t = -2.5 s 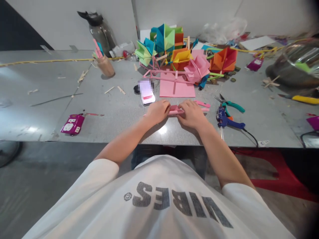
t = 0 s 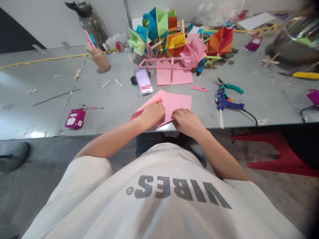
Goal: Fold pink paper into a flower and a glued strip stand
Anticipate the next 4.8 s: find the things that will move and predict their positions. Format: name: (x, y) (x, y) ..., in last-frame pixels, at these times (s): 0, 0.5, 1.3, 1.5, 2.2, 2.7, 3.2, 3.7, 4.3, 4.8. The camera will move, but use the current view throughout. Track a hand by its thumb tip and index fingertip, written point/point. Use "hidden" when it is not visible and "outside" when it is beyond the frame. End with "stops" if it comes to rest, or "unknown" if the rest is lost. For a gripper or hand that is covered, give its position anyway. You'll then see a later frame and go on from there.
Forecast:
pink paper sheet: (167, 108) (168, 105) (173, 99) stops
left hand: (160, 112)/(163, 109) (169, 113)/(171, 103) (173, 113)/(179, 103) (172, 111)/(180, 107) (182, 122)/(182, 104) (181, 122)/(182, 104) (181, 118)/(182, 104) (180, 122)/(182, 105) stops
right hand: (175, 120)/(171, 119) (173, 127)/(172, 125) (178, 130)/(181, 117) (179, 131)/(180, 123) (182, 132)/(184, 120) (182, 132)/(183, 124) stops

